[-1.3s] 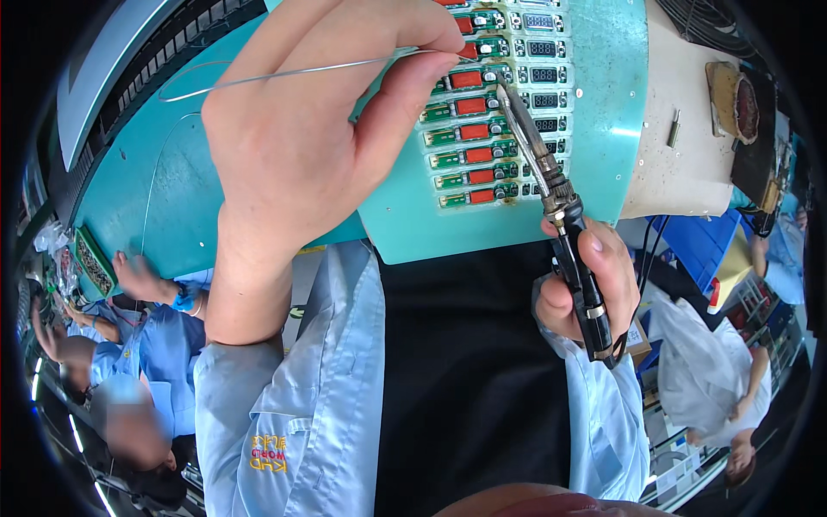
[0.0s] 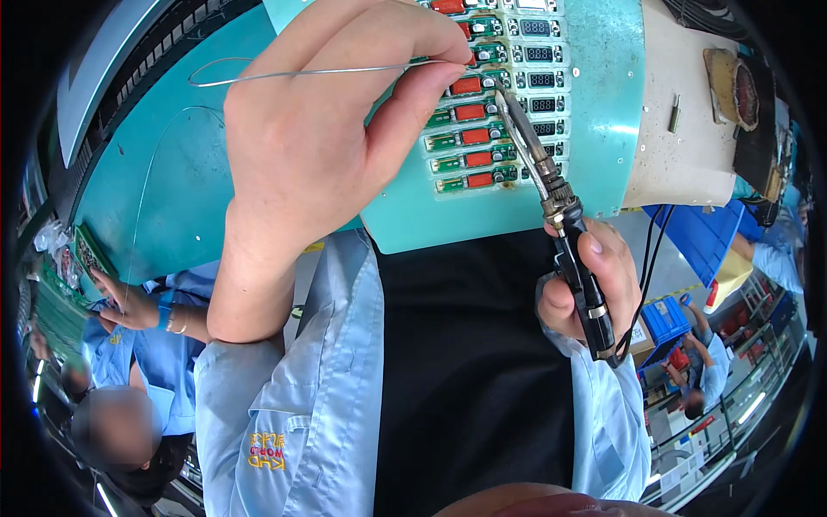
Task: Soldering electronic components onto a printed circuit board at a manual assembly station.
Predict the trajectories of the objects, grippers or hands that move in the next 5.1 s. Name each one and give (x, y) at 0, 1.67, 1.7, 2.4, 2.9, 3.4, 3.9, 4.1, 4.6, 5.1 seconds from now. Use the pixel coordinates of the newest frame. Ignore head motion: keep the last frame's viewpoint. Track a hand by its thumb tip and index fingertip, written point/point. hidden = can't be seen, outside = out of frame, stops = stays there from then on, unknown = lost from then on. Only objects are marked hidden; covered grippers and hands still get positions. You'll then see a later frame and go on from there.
black soldering iron: (565, 215) (557, 230) (557, 230) (578, 246) (556, 247) (555, 245) (553, 244) (568, 254) (735, 193) (670, 228)
thin silver solder wire: (329, 71) (349, 87) (348, 88) (344, 120) (359, 126) (363, 119) (360, 129) (352, 137) (390, 209) (426, 276)
left hand: (444, 69)/(461, 57) (456, 96)/(473, 84) (456, 97)/(474, 85) (455, 102)/(472, 94) (463, 117)/(484, 115) (469, 119)/(491, 118) (465, 118)/(483, 113) (455, 119)/(472, 113) (363, 231)/(369, 231) (516, 297)/(526, 300)
right hand: (533, 289)/(571, 236) (527, 300)/(566, 253) (526, 300)/(566, 252) (539, 320)/(583, 276) (527, 313)/(565, 272) (526, 309)/(559, 269) (525, 309)/(560, 270) (538, 319)/(578, 281) (703, 202)/(730, 194) (615, 276)/(647, 282)

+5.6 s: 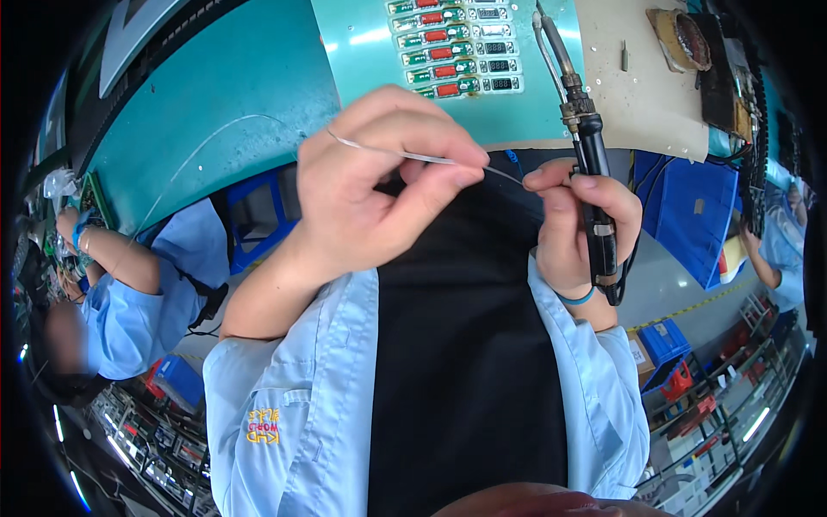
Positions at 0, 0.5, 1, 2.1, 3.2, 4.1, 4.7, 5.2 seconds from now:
black soldering iron: (587, 127) (551, 172) (533, 160) (523, 158) (532, 179) (526, 176) (548, 190) (555, 187)
thin silver solder wire: (394, 153) (329, 50) (345, 42) (360, 52) (366, 64) (380, 79) (377, 78) (368, 87)
left hand: (458, 168)/(466, 158) (409, 55)/(412, 45) (418, 53)/(422, 44) (435, 63)/(440, 52) (439, 77)/(447, 67) (448, 86)/(460, 73) (437, 89)/(445, 74) (435, 91)/(445, 77)
right hand: (543, 199)/(571, 180) (531, 236)/(558, 193) (517, 217)/(540, 180) (511, 217)/(533, 181) (520, 241)/(546, 201) (514, 238)/(537, 200) (542, 260)/(565, 213) (550, 272)/(572, 217)

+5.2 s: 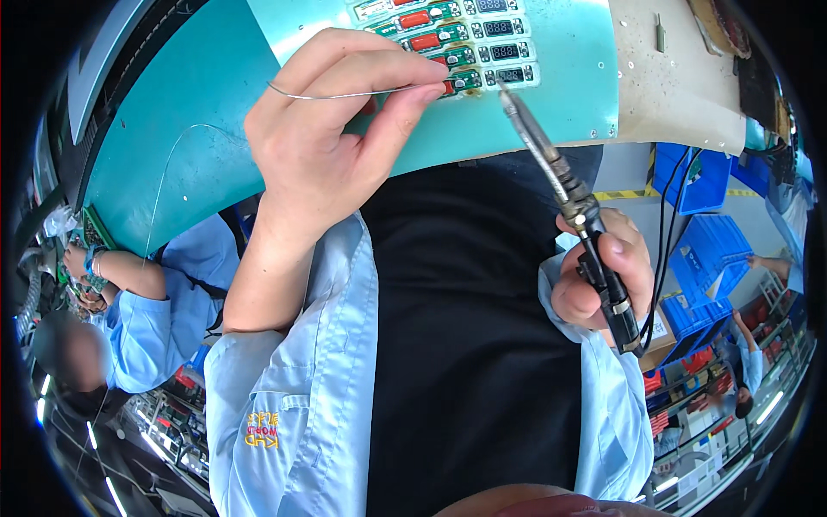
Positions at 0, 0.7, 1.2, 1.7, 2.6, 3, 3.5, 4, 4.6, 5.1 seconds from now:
black soldering iron: (581, 215) (548, 202) (541, 199) (648, 187) (768, 185) (773, 122) hidden hidden hidden hidden
thin silver solder wire: (339, 96) (351, 79) (355, 76) (357, 73) (316, 83) (257, 100) (251, 83) (246, 69) (175, 94) (189, 82)
green fixture tray of circuit boards: (459, 10) (459, 10) (459, 10) (459, 10) (459, 10) (459, 10) (459, 10) outside outside outside
left hand: (425, 86)/(436, 70) (443, 83)/(456, 71) (441, 82)/(457, 72) (444, 82)/(460, 71) (405, 79)/(414, 62) (337, 84)/(334, 74) (160, 118)/(168, 88) (330, 68)/(290, 42) (244, 69)/(243, 21) (240, 70)/(244, 21)
right hand: (569, 306)/(599, 239) (540, 280)/(572, 221) (535, 275)/(568, 220) unknown

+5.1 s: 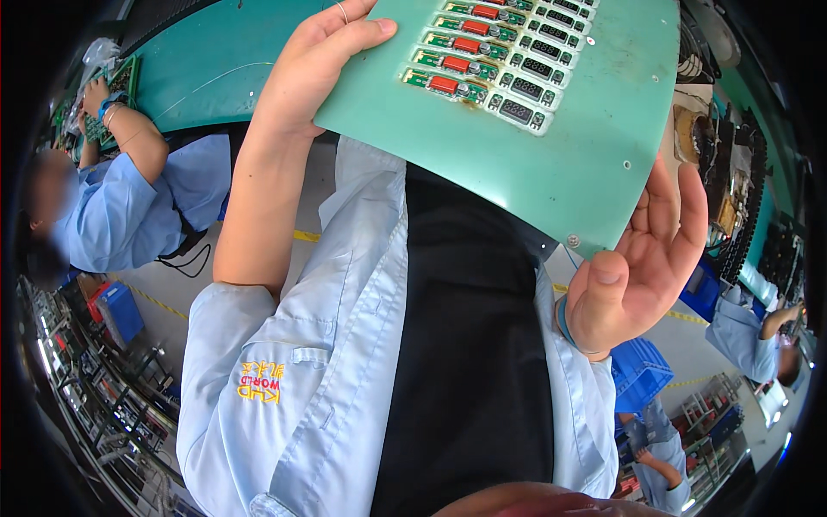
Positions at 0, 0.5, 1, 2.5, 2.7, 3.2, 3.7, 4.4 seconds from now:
thin silver solder wire: (344, 12) (344, 10) (348, 8) (247, 54) (237, 71) (249, 66) (280, 41) (297, 46)
green fixture tray of circuit boards: (517, 36) (516, 35) (529, 36) (577, 25) (590, 34) (583, 47) (549, 38) (547, 42)
left hand: (389, 31)/(398, 4) (391, 31)/(404, 3) (396, 26)/outside (295, 29)/outside (296, 52)/outside (332, 44)/outside (339, 11)/outside (356, 33)/(357, 0)
right hand: (609, 267)/(685, 165) (574, 289)/(657, 205) (581, 289)/(649, 232) (604, 210)/(607, 226) (597, 212)/(609, 213) (586, 217)/(606, 191) (584, 241)/(637, 192) (593, 270)/(663, 250)

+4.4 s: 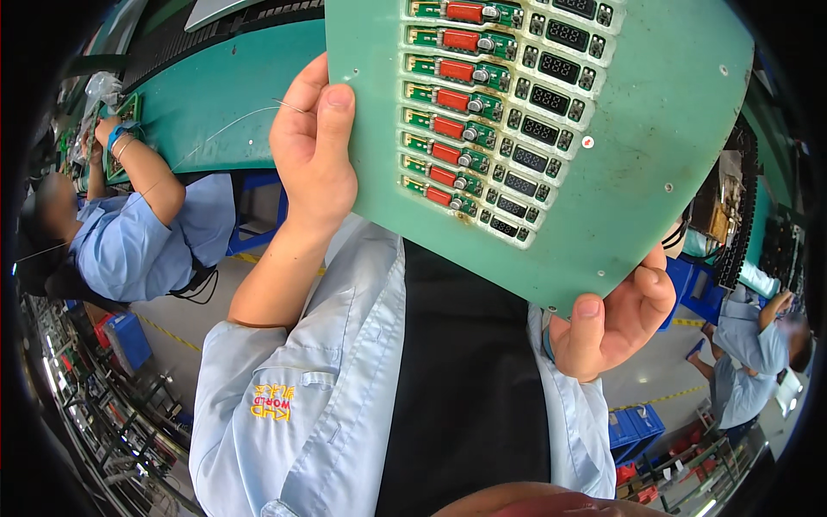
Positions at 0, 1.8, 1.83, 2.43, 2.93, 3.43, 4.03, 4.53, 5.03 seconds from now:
thin silver solder wire: (289, 106) (296, 111) (295, 111) (292, 116) (295, 116) (295, 115) (301, 111) (310, 91) (324, 86)
green fixture tray of circuit boards: (517, 90) (521, 92) (519, 93) (513, 89) (518, 90) (516, 88) (515, 91) (509, 89) (487, 85)
left hand: (342, 92)/(342, 55) (349, 101)/(344, 55) (348, 101)/(344, 55) (351, 105)/(342, 60) (354, 106)/(346, 61) (356, 103)/(349, 60) (362, 103)/(359, 64) (383, 99)/(382, 69) (392, 111)/(386, 89)
right hand: (575, 302)/(640, 278) (581, 315)/(643, 286) (581, 315)/(643, 286) (581, 319)/(641, 281) (585, 304)/(647, 272) (584, 296)/(645, 271) (577, 299)/(641, 274) (591, 223)/(601, 220) (577, 165)/(572, 155)

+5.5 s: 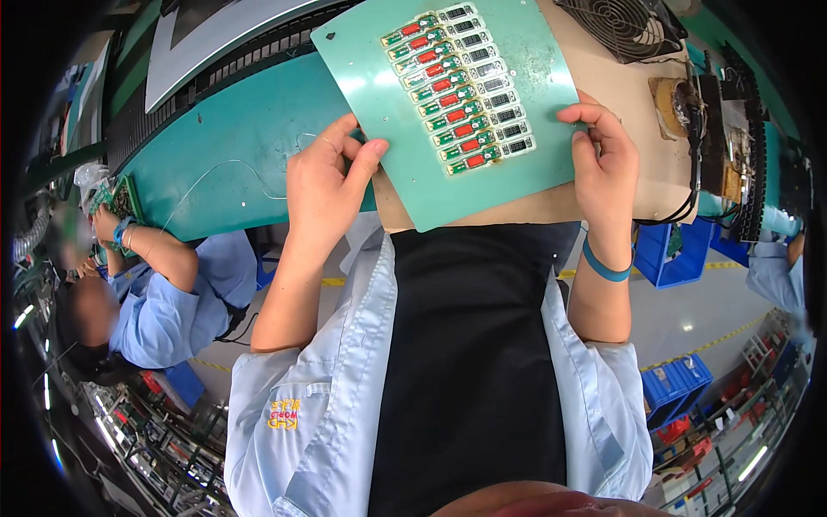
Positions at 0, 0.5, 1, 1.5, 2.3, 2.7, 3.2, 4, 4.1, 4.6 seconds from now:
black soldering iron: (694, 114) (694, 114) (694, 114) (694, 114) (705, 187) (530, 153) (513, 134) (501, 121) (500, 120) (518, 125)
thin silver solder wire: (302, 136) (266, 170) (417, 260) (364, 241) (326, 88) (340, 99) (343, 87) (345, 69) (345, 69) (323, 76)
left hand: (377, 150)/(363, 125) (358, 174)/(348, 138) (452, 300)/(492, 210) (426, 226)/(429, 225) (388, 91)/(391, 85) (391, 88)/(403, 80) (394, 82)/(405, 73) (404, 75)/(407, 61) (404, 75)/(407, 62) (380, 74)/(385, 58)
right hand: (578, 142)/(561, 121) (574, 151)/(570, 125) (460, 263)/(459, 264) (630, 201)/(620, 164) (701, 273)/(708, 221) (532, 231)/(560, 194) (521, 217)/(549, 180) (511, 208)/(537, 170) (510, 208)/(537, 171) (525, 224)/(557, 183)

